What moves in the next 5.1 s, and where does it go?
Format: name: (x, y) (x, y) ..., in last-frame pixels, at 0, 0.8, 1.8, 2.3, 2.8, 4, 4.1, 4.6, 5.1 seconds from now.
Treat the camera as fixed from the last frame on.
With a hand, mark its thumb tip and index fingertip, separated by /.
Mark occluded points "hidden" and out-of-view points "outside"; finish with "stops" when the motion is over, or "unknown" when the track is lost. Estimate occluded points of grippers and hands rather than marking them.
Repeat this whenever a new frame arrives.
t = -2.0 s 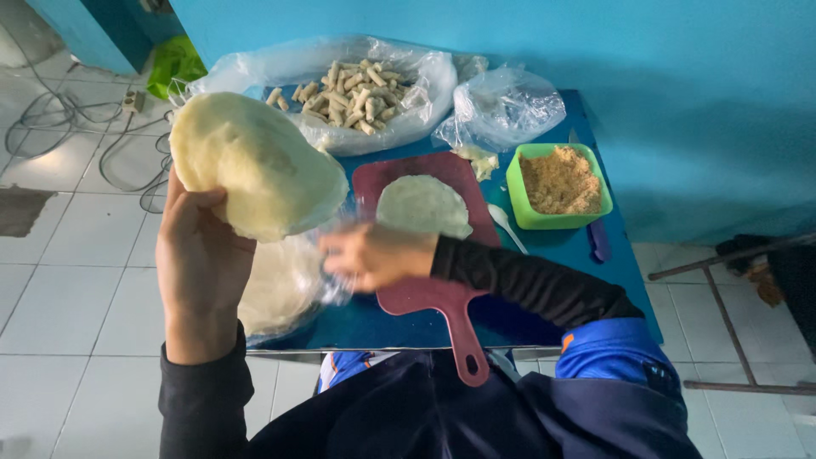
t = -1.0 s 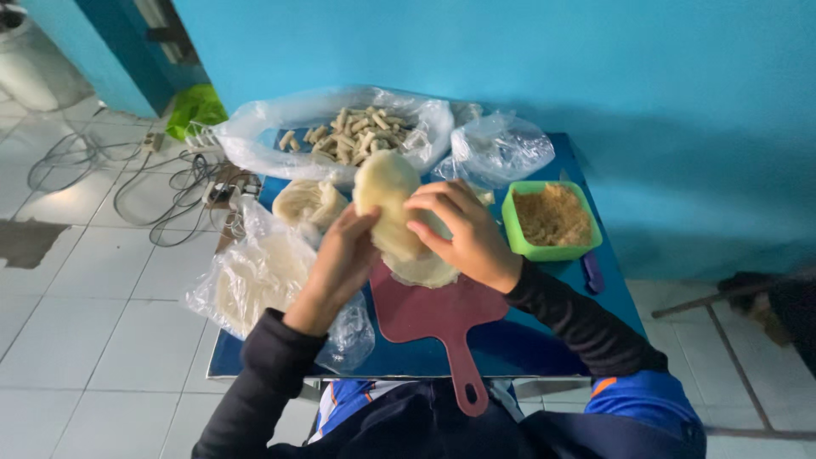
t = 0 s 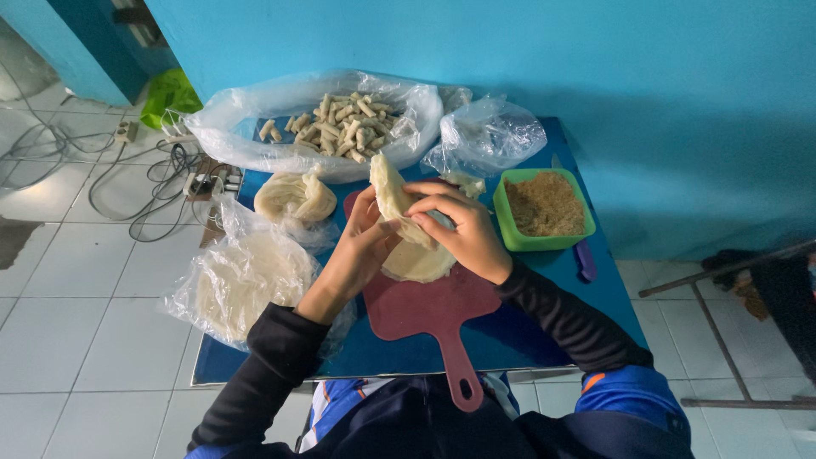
stack of round spring roll wrappers: (393, 195) (385, 211) (372, 201) (377, 203) (355, 192) (312, 193) stops
thin round spring roll wrapper: hidden (413, 182) (410, 220) (420, 216) (431, 193) (457, 173) (436, 171) (411, 239) (411, 240)
left hand: (393, 224)/(389, 183) (386, 227)/(374, 187) (370, 226)/(355, 175) (375, 231)/(366, 182) (339, 219)/(332, 171) (291, 206)/(276, 171) (289, 204)/(275, 171) (292, 210)/(274, 172) (295, 209)/(283, 174)
right hand: (414, 220)/(411, 210) (450, 179)/(442, 181) (429, 193)/(421, 197) (432, 199)/(417, 189) (468, 167)/(448, 159) (487, 150)/(468, 136) (449, 179)/(428, 170) (422, 271)/(396, 254) (410, 289)/(392, 260)

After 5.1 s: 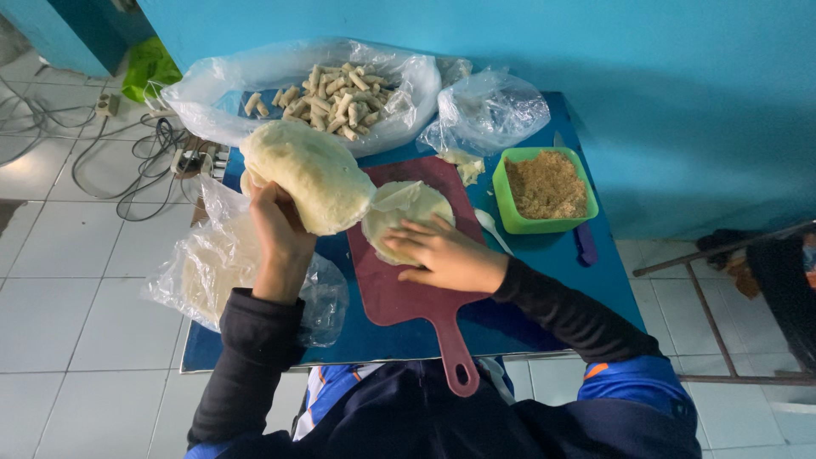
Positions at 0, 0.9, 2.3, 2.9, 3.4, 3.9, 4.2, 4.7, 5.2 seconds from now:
stack of round spring roll wrappers: (309, 175) (341, 178) (368, 185) (377, 188) (374, 186) (368, 182) stops
thin round spring roll wrapper: (407, 221) (411, 223) (410, 237) stops
left hand: (287, 188)/(274, 151) (321, 184)/(319, 156) (347, 189)/(360, 169) (364, 192)/(371, 170) (381, 208)/(368, 171) (373, 205)/(364, 166) (367, 196)/(367, 170) (377, 202)/(367, 171) (371, 205)/(363, 174)
right hand: (406, 270)/(388, 240) (436, 210)/(428, 208) (418, 193)/(418, 182) (401, 206)/(405, 203) (398, 203)/(398, 201) (404, 223)/(406, 209) (402, 212)/(402, 206) (393, 207)/(390, 196) (395, 197)/(395, 191)

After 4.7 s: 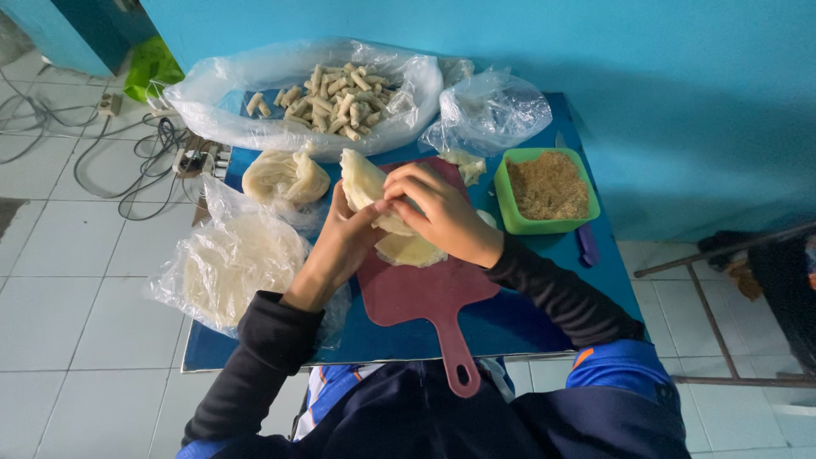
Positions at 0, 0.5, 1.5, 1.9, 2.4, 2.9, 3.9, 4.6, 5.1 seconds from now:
stack of round spring roll wrappers: (367, 189) (369, 187) (388, 216) (385, 219) (395, 237) (387, 221) (321, 190) (325, 191) (360, 195)
thin round spring roll wrapper: hidden hidden (423, 195) (429, 207) (430, 217) (459, 196) (407, 213) (409, 219) (417, 238)
left hand: (378, 203)/(369, 171) (372, 205)/(364, 174) (379, 219)/(383, 178) (366, 217)/(378, 180) (378, 227)/(391, 189) (355, 220)/(371, 181) (285, 185)/(290, 178) (293, 188)/(298, 170) (337, 192)/(346, 170)
right hand: (394, 207)/(391, 196) (396, 197)/(396, 191) (422, 178)/(413, 168) (434, 172)/(413, 175) (416, 221)/(405, 212) (457, 169)/(445, 159) (404, 238)/(382, 219) (429, 255)/(421, 246) (426, 188)/(419, 174)

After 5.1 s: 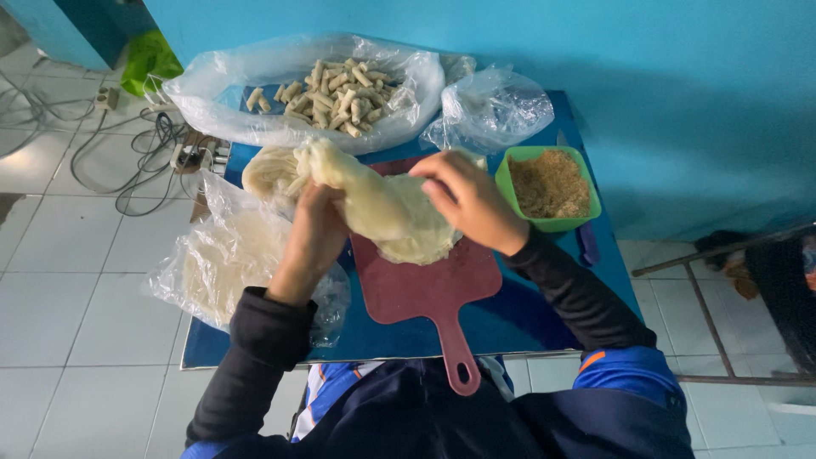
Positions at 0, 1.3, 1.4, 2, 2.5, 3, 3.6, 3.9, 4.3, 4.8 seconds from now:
stack of round spring roll wrappers: (360, 193) (380, 198) (380, 197) (386, 212) (382, 213) (386, 218) (381, 208) (366, 188) (339, 174) (302, 164)
thin round spring roll wrapper: hidden (403, 199) (408, 195) (419, 198) (417, 216) (408, 194) (423, 197) (429, 176) (439, 150) (445, 162)
left hand: (336, 189)/(346, 167) (384, 213)/(373, 180) (382, 213)/(372, 176) (381, 220)/(381, 178) (370, 233)/(383, 184) (370, 202)/(387, 191) (357, 196)/(379, 185) (331, 186)/(354, 173) (296, 179)/(319, 158) (260, 174)/(279, 148)
right hand: (426, 185)/(419, 172) (422, 195)/(421, 192) (430, 179)/(424, 182) (417, 183)/(416, 181) (413, 197)/(395, 189) (405, 211)/(399, 172) (433, 170)/(434, 164) (459, 148)/(442, 139) (486, 125)/(470, 109) (471, 138)/(457, 122)

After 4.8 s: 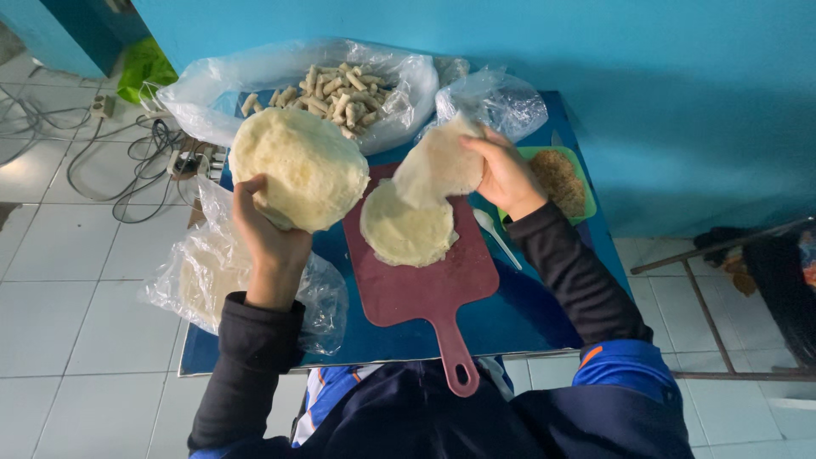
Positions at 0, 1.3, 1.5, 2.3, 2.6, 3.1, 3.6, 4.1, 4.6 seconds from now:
stack of round spring roll wrappers: (298, 168) (317, 167) (335, 174) (370, 187) (368, 187) (372, 190) (389, 213) (390, 216) (396, 220)
thin round spring roll wrapper: (441, 163) (406, 223) (405, 222) (407, 250) stops
thin round spring roll wrapper: hidden hidden hidden hidden hidden hidden (400, 203) (403, 213) (418, 197)
left hand: (257, 179)/(276, 153) (289, 175)/(310, 149) (308, 183)/(337, 159) (368, 236)/(382, 183) (373, 234)/(384, 191) (392, 232)/(387, 189) (386, 222)/(397, 201) (374, 207)/(390, 202) (373, 205)/(390, 199)
right hand: (466, 139)/(453, 124) (422, 220)/(420, 214) (420, 233)/(420, 226) (394, 236)/(395, 225) (396, 229)/(398, 220) (400, 218)/(402, 211) (419, 188)/(413, 189) (406, 210)/(400, 200) (426, 186)/(434, 181)

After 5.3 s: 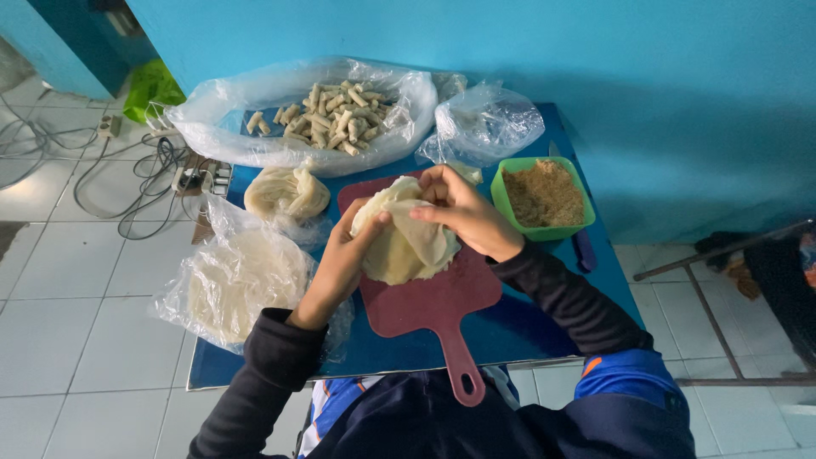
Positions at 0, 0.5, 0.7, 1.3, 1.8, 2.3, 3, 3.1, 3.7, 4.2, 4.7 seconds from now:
stack of round spring roll wrappers: (395, 237) (391, 224) (384, 223) (328, 196) stops
thin round spring roll wrapper: (422, 226) (420, 202) (425, 202) (431, 171) (431, 189) (404, 231) (407, 229) (407, 229) (406, 236) stops
left hand: (382, 216)/(391, 204) (348, 197)/(363, 191) (337, 195)/(353, 186) (273, 190)/(291, 170) (262, 191)/(280, 170) (264, 193)/(283, 171) (273, 193)/(288, 174) stops
right hand: (418, 212)/(415, 187) (452, 168)/(438, 168) (457, 167)/(439, 162) (481, 142)/(455, 136) (457, 168)/(445, 145) (420, 255)/(401, 241) (398, 260)/(396, 249) (400, 268)/(394, 251) (443, 259)/(440, 250) (428, 250)/(431, 241) (380, 206)/(385, 200)

